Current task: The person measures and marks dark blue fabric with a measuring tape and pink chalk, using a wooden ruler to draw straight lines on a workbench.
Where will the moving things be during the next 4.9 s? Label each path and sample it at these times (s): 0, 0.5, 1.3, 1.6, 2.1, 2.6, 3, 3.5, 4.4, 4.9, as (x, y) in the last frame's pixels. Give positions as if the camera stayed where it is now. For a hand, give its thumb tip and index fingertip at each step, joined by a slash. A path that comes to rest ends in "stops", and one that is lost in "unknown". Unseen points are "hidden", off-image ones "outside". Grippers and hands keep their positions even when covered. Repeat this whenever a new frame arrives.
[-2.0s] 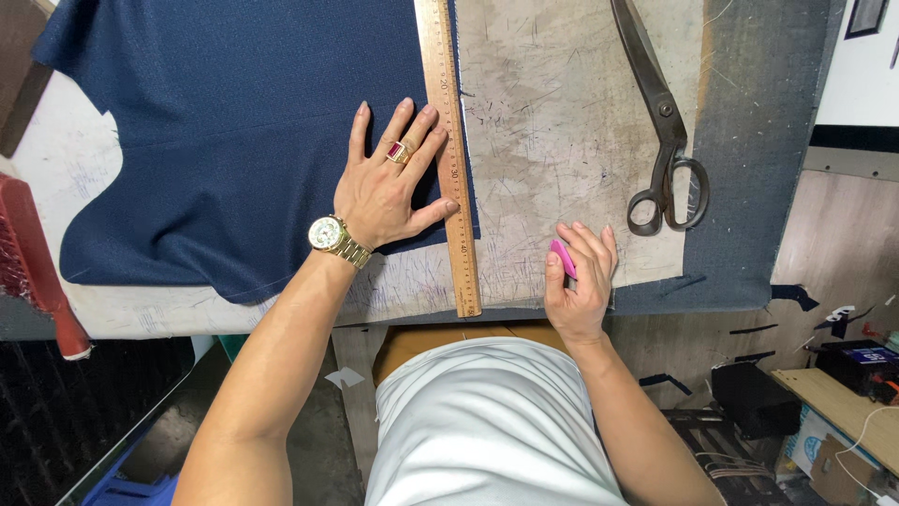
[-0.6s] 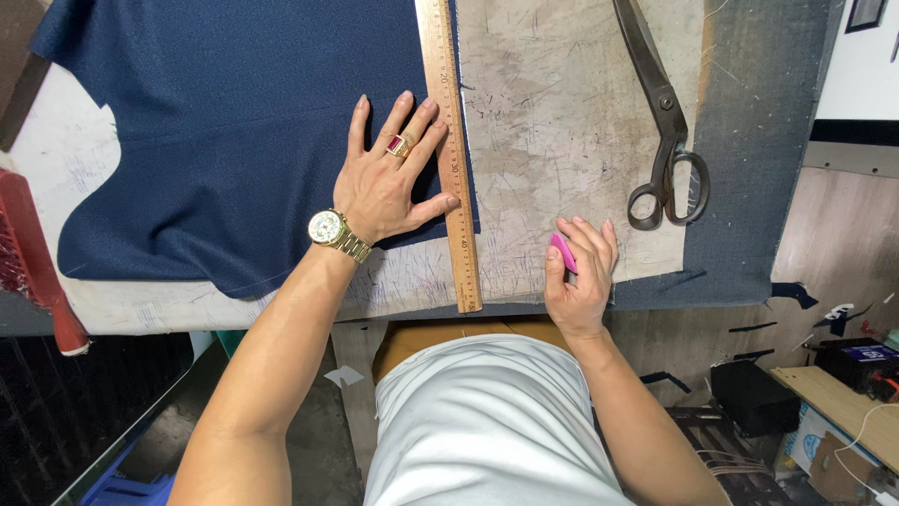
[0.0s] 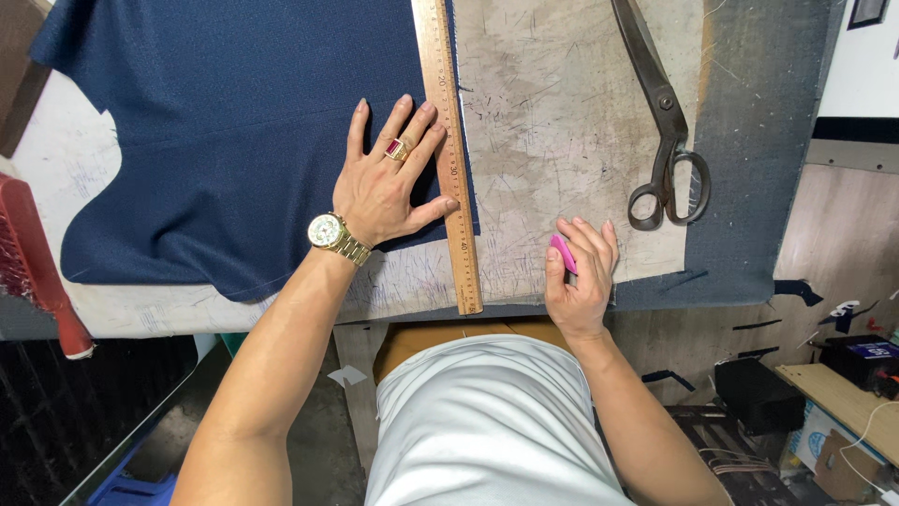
wooden ruler: (445, 118) (445, 117) (438, 113) (427, 83) (421, 79) (434, 85) (429, 83) (417, 83) (486, 164) (594, 244)
pink tailor's chalk: (563, 253) (562, 252) (561, 253) (561, 199) outside outside outside outside (579, 294) (616, 316)
left hand: (461, 199)/(447, 125) (460, 198)/(447, 124) (456, 197)/(444, 122) (453, 195)/(443, 118) (450, 192)/(439, 119) (452, 193)/(440, 123) (451, 193)/(439, 123) (449, 193)/(437, 119) (489, 218)/(478, 150) (554, 292)/(547, 284)
right hand: (550, 246)/(554, 243) (549, 246)/(554, 243) (546, 247)/(551, 239) (547, 191)/(548, 188) outside outside outside outside (570, 305)/(577, 282) (614, 323)/(623, 306)

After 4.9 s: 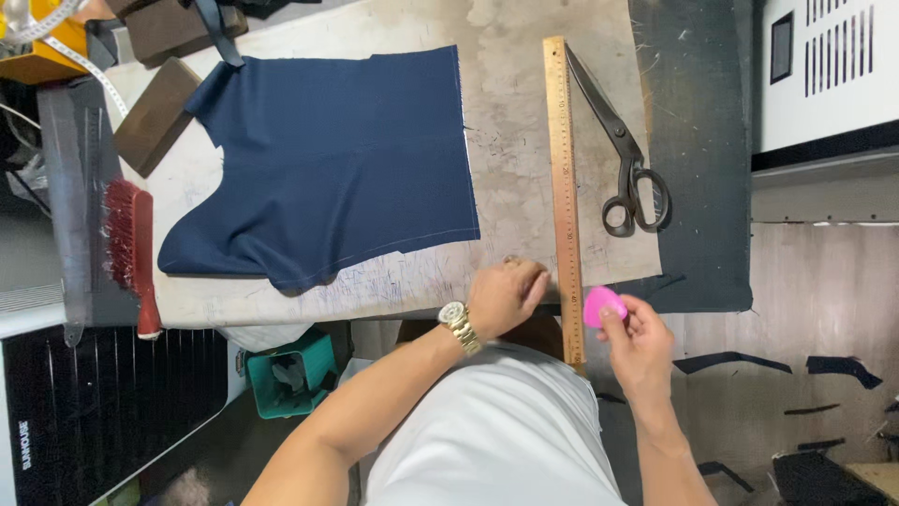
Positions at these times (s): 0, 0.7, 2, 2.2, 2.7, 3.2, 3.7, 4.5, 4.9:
wooden ruler: (565, 201) (565, 201) (200, 134) (293, 159) (385, 200) (406, 214) (393, 200) (389, 197) (371, 150)
pink tailor's chalk: (604, 305) (548, 327) (488, 291) (480, 268) (507, 254) (507, 250) (474, 227) (469, 225) (486, 250)
left hand: (547, 280)/(542, 276) (513, 304)/(506, 313) (211, 85)/(186, 88) (319, 189)/(334, 173) (388, 231)/(399, 211) (390, 232)/(401, 212) (391, 230)/(401, 211) (388, 225)/(396, 205) (374, 188)/(379, 163)
right hand: (601, 309)/(610, 298) (549, 331)/(552, 320) (490, 293)/(488, 286) (476, 265)/(472, 263) (501, 252)/(495, 254) (501, 251)/(499, 248) (473, 229)/(477, 224) (468, 226)/(469, 222) (477, 249)/(480, 246)

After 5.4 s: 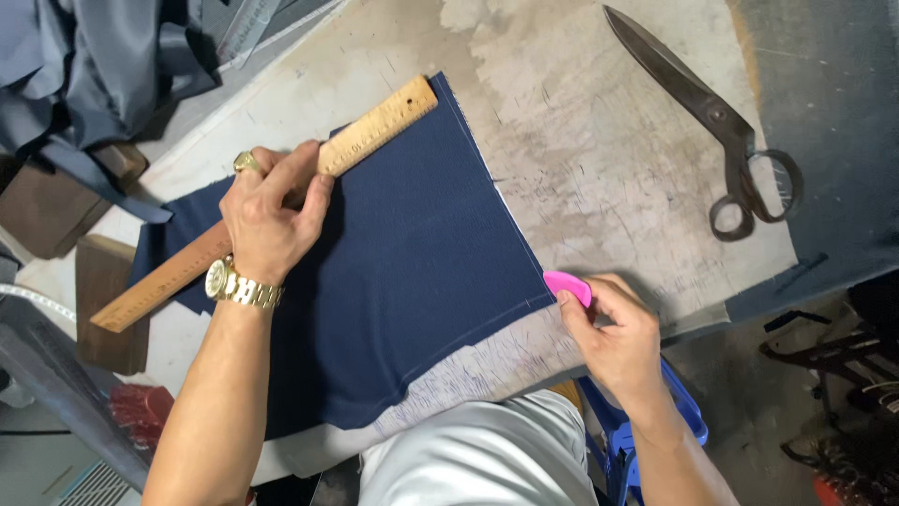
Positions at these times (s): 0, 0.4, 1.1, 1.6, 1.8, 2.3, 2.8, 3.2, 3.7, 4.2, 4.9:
wooden ruler: (267, 201) (266, 172) (257, 167) (254, 164) (247, 154) (265, 249) (467, 240) (476, 247) (474, 245) stops
pink tailor's chalk: (567, 288) (520, 194) (424, 93) (417, 95) (417, 98) (535, 225) (605, 320) (583, 363) (573, 378) (571, 372) (617, 263)
left hand: (326, 176)/(317, 149) (323, 153)/(316, 121) (317, 147)/(311, 119) (315, 146)/(309, 117) (295, 129)/(281, 95) (310, 287)/(302, 301) (487, 285)/(451, 246) (507, 287)/(476, 237) (500, 282)/(473, 235) (495, 282)/(470, 233) (493, 281)/(468, 231)
right hand: (558, 294)/(555, 293) (511, 199)/(514, 199) (422, 97)/(423, 93) (416, 95)/(418, 96) (418, 98)/(416, 93) (529, 231)/(537, 257) (589, 326)/(591, 325) (569, 368)/(571, 360) (563, 386)/(566, 376) (565, 372)/(552, 357) (616, 273)/(605, 258)

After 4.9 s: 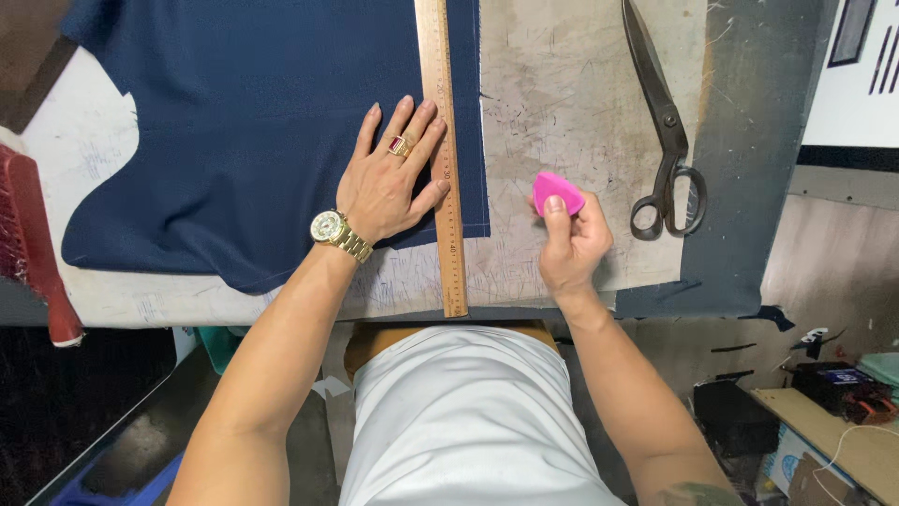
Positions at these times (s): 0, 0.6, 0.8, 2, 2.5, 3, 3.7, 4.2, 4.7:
wooden ruler: (442, 134) (445, 129) (446, 131) (446, 129) (445, 125) (445, 119) (572, 176) (575, 199) (575, 199)
pink tailor's chalk: (556, 195) (518, 41) (498, 16) outside outside (469, 206) (567, 254) (356, 229) outside
left hand: (445, 182)/(444, 121) (445, 179)/(443, 118) (446, 179)/(443, 116) (443, 175)/(440, 113) (443, 174)/(439, 113) (445, 177)/(441, 116) (556, 219)/(570, 183) (346, 232)/(348, 237) outside
right hand: (553, 200)/(548, 192) (519, 47)/(517, 44) (495, 22)/(497, 20) outside outside/(470, 5) (465, 219)/(460, 209) (564, 266)/(575, 250) (407, 247)/(416, 227) (411, 268)/(430, 259)

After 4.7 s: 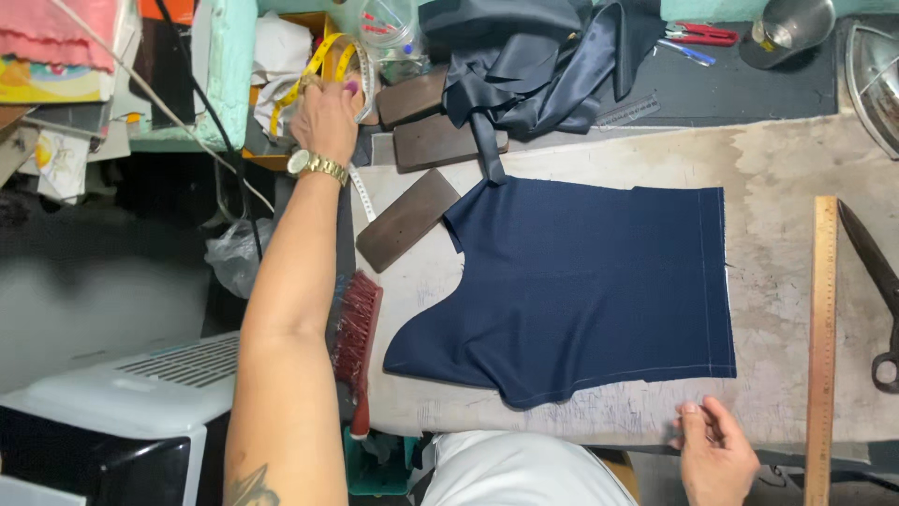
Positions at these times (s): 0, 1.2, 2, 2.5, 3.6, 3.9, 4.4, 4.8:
navy fabric piece with white patches: hidden hidden outside outside outside outside outside (770, 414)
left hand: (342, 96)/(341, 98) (640, 446)/(658, 439) outside outside outside outside outside (590, 427)/(587, 409)
right hand: (689, 403)/(699, 396) (758, 442)/(753, 442) outside outside outside outside outside outside

